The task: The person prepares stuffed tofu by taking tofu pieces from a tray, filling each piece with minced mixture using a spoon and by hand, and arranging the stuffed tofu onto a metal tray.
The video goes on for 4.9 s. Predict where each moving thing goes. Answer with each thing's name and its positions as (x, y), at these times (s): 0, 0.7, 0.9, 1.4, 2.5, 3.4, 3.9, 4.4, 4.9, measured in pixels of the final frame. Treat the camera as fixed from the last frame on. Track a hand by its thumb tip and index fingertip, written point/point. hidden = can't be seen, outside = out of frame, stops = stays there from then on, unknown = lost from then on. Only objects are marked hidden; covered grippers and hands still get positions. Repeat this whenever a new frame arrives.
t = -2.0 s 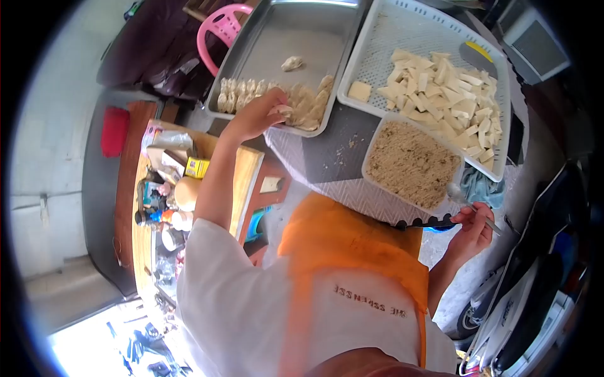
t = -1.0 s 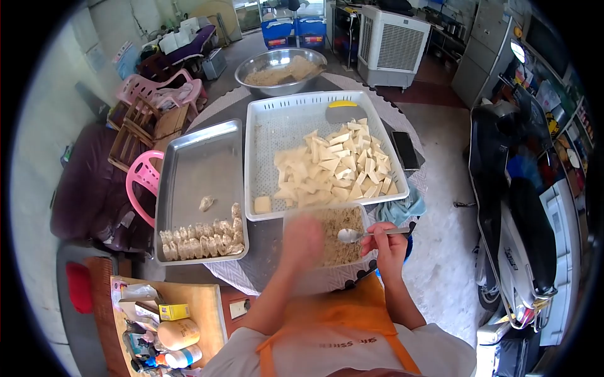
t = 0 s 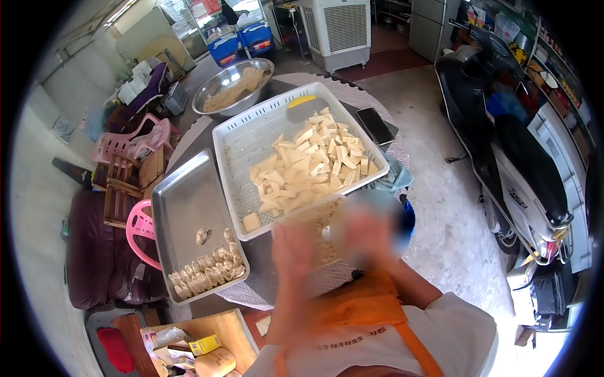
metal spoon: (330, 232) (330, 234) (329, 233) (353, 225) (364, 222) (364, 222) (362, 224) (357, 228) (361, 223)
stuffed tofu piece: hidden hidden hidden (291, 223) (223, 241) (222, 240) (222, 240) hidden hidden
stuffed tofu piece: (202, 236) (202, 236) (202, 236) (202, 236) hidden (205, 238) (212, 244) stops
left hand: (275, 224)/(289, 243) (277, 224)/(291, 242) (272, 219)/(287, 239) (269, 215)/(287, 200) (219, 233)/(221, 232) (206, 234)/(203, 228) (207, 231)/(213, 235) (249, 187)/(246, 183) (259, 191)/(256, 183)
right hand: (357, 221)/(351, 223) (356, 222)/(350, 226) (357, 221)/(351, 226) (362, 217)/(355, 219) (373, 214)/(366, 217) (373, 214)/(366, 217) (371, 216)/(364, 218) (366, 220)/(359, 223) (365, 216)/(364, 221)

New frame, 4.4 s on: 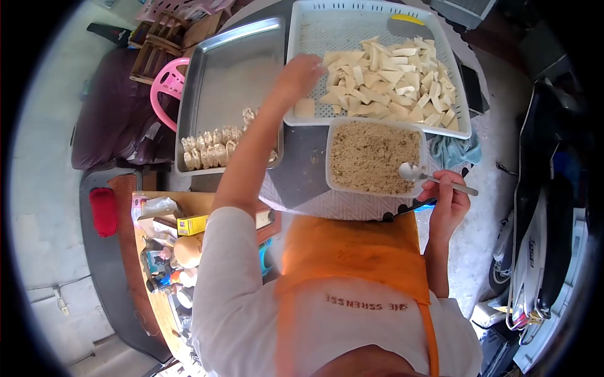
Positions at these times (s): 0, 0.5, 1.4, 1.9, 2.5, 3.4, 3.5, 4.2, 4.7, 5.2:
metal spoon: (432, 178) (438, 176) (403, 170) (423, 157) (410, 166) (406, 148) (404, 149) (410, 150) (403, 150) (420, 151)
triangular tofu piece: hidden (327, 73) (372, 135) (384, 137) (377, 145) (361, 141) (358, 140) (380, 145) (356, 144) (365, 150)
left hand: (323, 69)/(320, 63) (329, 79)/(328, 70) (371, 144)/(382, 124) (383, 145)/(390, 123) (376, 144)/(385, 122) (366, 147)/(377, 129) (361, 147)/(373, 128) (381, 151)/(393, 137) (356, 136)/(365, 130) (367, 133)/(373, 138)
right hand: (446, 176)/(437, 175) (446, 171)/(441, 176) (403, 169)/(402, 164) (432, 157)/(425, 153) (415, 168)/(411, 166) (402, 147)/(398, 153) (397, 148)/(391, 153) (395, 146)/(394, 143) (403, 144)/(398, 151) (430, 142)/(422, 147)

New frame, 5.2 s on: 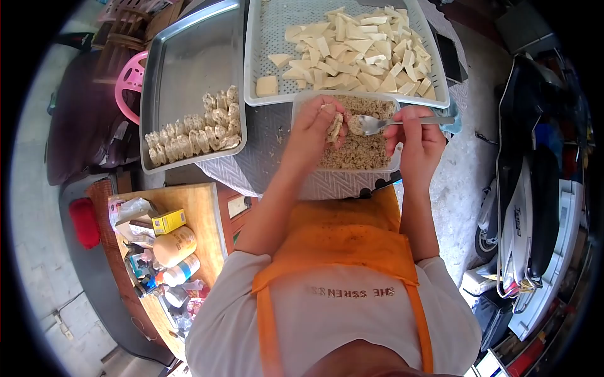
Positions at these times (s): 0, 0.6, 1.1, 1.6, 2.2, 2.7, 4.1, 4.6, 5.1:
metal spoon: (394, 123) (396, 126) (369, 121) (370, 124) (392, 131) (401, 133) stops
triangular tofu piece: (333, 124) (334, 124) (324, 117) (312, 118) (316, 121) (320, 123) hidden hidden (192, 100)
left hand: (333, 106)/(341, 110) (325, 95)/(343, 102) (307, 95)/(339, 106) (292, 88)/(328, 98) (328, 95)/(334, 127) (309, 84)/(345, 93) (304, 94)/(323, 123) (289, 86)/(298, 124) (196, 84)/(196, 84)
right hand: (406, 112)/(397, 117) (410, 119)/(401, 119) (379, 116)/(369, 117) (386, 118)/(374, 116) (407, 126)/(396, 125) (414, 129)/(404, 127) (417, 130)/(406, 127) stops

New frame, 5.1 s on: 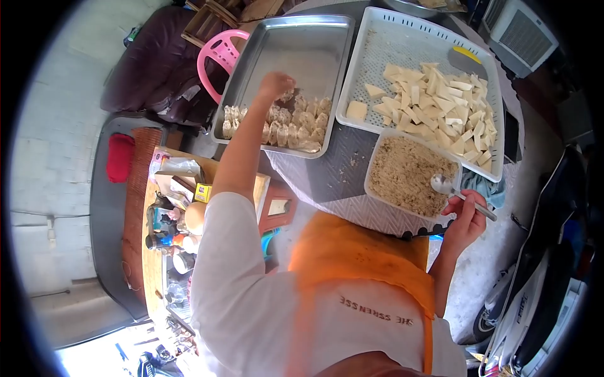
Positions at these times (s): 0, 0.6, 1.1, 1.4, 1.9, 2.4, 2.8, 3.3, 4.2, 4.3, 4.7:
metal spoon: (461, 196) (462, 196) (468, 206) (460, 194) (443, 200) (434, 187) (443, 167) (457, 181) (464, 188) (463, 188) (443, 178)
triangular tofu piece: (374, 91) (374, 91) (380, 93) (389, 122) (419, 162) (420, 172) (400, 151) (422, 164) (417, 164) stops
left hand: (292, 81)/(291, 81) (302, 78)/(300, 80) (375, 92)/(379, 87) (388, 122)/(397, 112) (419, 170)/(432, 150) (420, 174)/(434, 165) (402, 155)/(416, 143) (421, 170)/(436, 158) (424, 161)/(430, 158) (424, 155)/(430, 156) (408, 135)/(427, 150)
right hand: (473, 196)/(464, 191) (474, 196)/(466, 191) (479, 209)/(473, 204) (467, 193)/(461, 189) (442, 198)/(445, 193) (432, 193)/(432, 188) (434, 166)/(429, 171) (457, 176)/(451, 176) (478, 188)/(468, 185) (477, 186)/(467, 183) (448, 174)/(439, 174)

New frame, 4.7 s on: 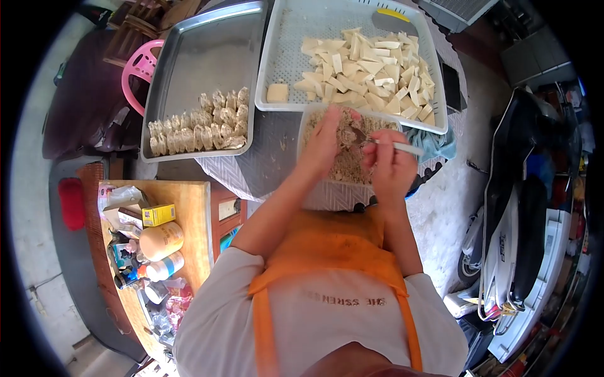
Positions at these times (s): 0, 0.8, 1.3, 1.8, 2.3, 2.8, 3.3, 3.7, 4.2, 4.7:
metal spoon: (379, 142) (403, 147) hidden hidden hidden (410, 149) (409, 156) (400, 156) stops
triangular tofu piece: (346, 132) hidden hidden hidden (367, 134) (352, 125) (353, 130) (353, 133) (356, 134) (359, 135)
left hand: (332, 105)/(356, 117) (346, 115)/(349, 131) (356, 123)/(358, 129) (349, 131)/(347, 139) (363, 116)/(376, 116) (364, 129)/(369, 123) (361, 113)/(362, 132) (358, 108)/(364, 128) (360, 119)/(355, 142) (361, 111)/(375, 123)
right hand: (384, 137)/(375, 139) (415, 142)/(403, 144) (396, 152)/(389, 153) (391, 150)/(385, 152) (413, 150)/(400, 150) (426, 146)/(414, 145) (424, 152)/(413, 152) (402, 153)/(394, 154) (404, 155)/(394, 154) (409, 154)/(401, 152)

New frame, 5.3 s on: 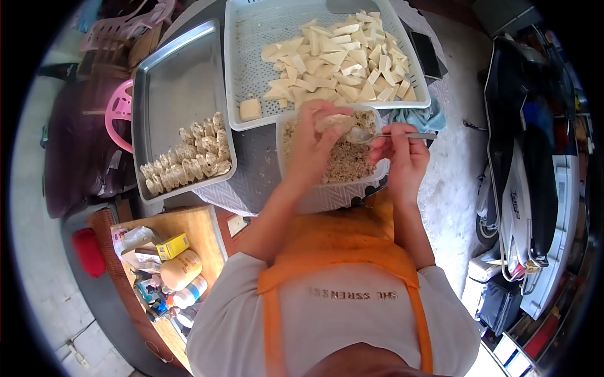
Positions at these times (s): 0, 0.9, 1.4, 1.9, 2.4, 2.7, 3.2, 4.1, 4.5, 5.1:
metal spoon: (387, 136) (371, 144) (373, 145) (363, 144) (363, 145) (363, 146) (364, 147) (364, 148) (369, 145) (355, 169)
triangular tofu piece: (335, 123) (321, 132) (314, 136) (213, 134) (170, 136) stops
triangular tofu piece: hidden (268, 53) (268, 53) (268, 53) (268, 53) (268, 53) (268, 53) (271, 51) (272, 98) (319, 129)
left hand: (337, 120)/(340, 118) (316, 114)/(318, 138) (329, 121)/(335, 126) (278, 113)/(282, 126) (172, 122)/(172, 121) (172, 127)/(177, 130) (183, 116)/(181, 127) (269, 58)/(267, 48) (272, 105)/(273, 83) (320, 133)/(330, 111)
right hand: (397, 127)/(384, 130) (382, 138)/(373, 139) (379, 138)/(370, 139) (370, 138)/(363, 139) (370, 140)/(362, 140) (369, 141)/(361, 142) (368, 143)/(361, 144) (365, 144)/(359, 146) (373, 142)/(364, 145) (349, 164)/(348, 157)

